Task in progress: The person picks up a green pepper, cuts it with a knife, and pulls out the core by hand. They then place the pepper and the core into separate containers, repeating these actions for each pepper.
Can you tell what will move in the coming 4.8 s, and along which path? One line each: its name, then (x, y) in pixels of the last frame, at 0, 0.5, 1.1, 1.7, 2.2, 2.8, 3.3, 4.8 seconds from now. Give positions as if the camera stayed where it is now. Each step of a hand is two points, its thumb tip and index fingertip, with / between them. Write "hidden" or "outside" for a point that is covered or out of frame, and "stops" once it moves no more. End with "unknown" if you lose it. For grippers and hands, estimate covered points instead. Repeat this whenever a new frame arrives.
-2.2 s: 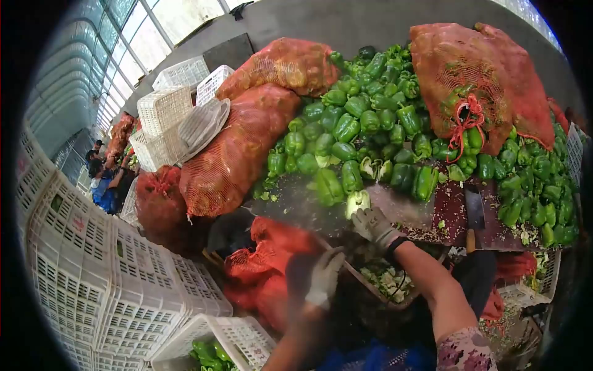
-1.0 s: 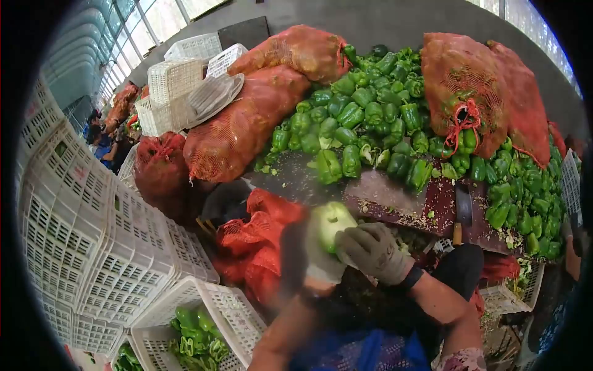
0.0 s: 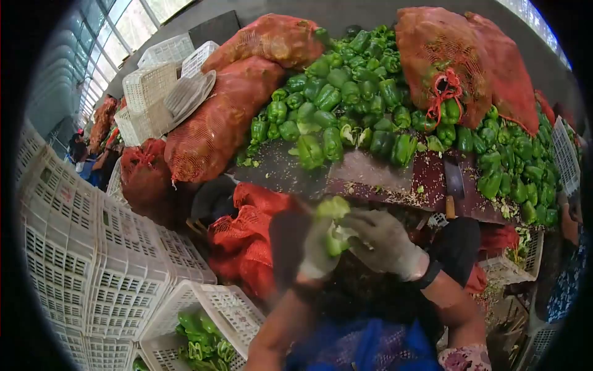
green pepper half: (335, 225) (332, 224) (344, 225) (345, 227) (350, 226) (239, 235) hidden hidden
green pepper half: (410, 152) (410, 152) (410, 152) (410, 152) (410, 152) (410, 152) (425, 155) (346, 228)
left hand: (324, 219)/(337, 205) (331, 219)/(336, 200) (337, 215)/(341, 201) (334, 217)/(350, 208) (348, 220)/(356, 208) (252, 235)/(229, 218) (186, 254)/(157, 252) (342, 225)/(351, 212)
right hand: (358, 236)/(350, 220) (344, 249)/(336, 232) (368, 244)/(366, 235) (349, 253)/(344, 240) (355, 234)/(355, 229) (403, 164)/(413, 158) (429, 158)/(431, 159) (344, 250)/(346, 237)

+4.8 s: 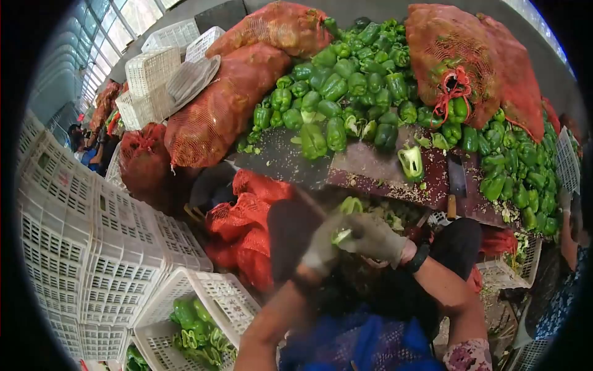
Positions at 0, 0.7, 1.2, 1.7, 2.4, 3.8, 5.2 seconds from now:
green pepper half: (347, 221) (348, 216) (359, 223) (337, 218) hidden hidden hidden
green pepper half: (411, 163) (411, 163) (411, 163) (411, 163) (400, 171) (341, 203) (354, 221)
left hand: (343, 218)/(353, 205) (337, 210)/(348, 199) (351, 218)/(363, 209) (342, 226)/(338, 201) (309, 226)/(305, 207) (338, 208)/(334, 183) (341, 216)/(342, 193)
right hand: (344, 243)/(347, 230) (357, 231)/(361, 220) (376, 219)/(377, 217) (373, 222)/(376, 216) (404, 190)/(401, 181) (402, 187)/(406, 173) (387, 223)/(390, 212)

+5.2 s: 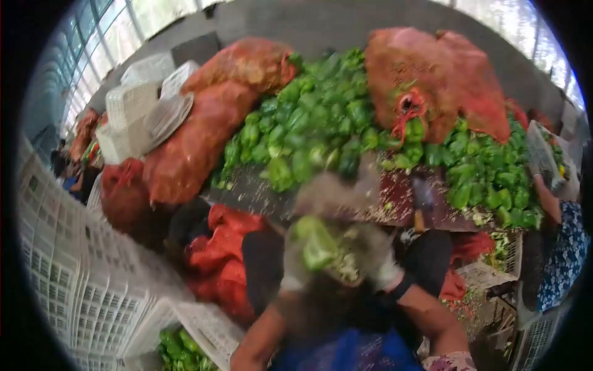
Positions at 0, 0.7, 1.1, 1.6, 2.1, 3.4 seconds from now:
green pepper half: (315, 243) (315, 243) (319, 242) (321, 243) (319, 245) (306, 235)
left hand: (305, 241)/(306, 220) (310, 249)/(302, 222) (311, 246)/(303, 222) (319, 244)/(307, 222) (310, 245)/(307, 221) (312, 252)/(296, 224)
right hand: (351, 244)/(352, 233) (314, 262)/(312, 258) (319, 250)/(323, 257) (339, 244)/(350, 239) (357, 221)/(362, 226) (314, 261)/(319, 255)

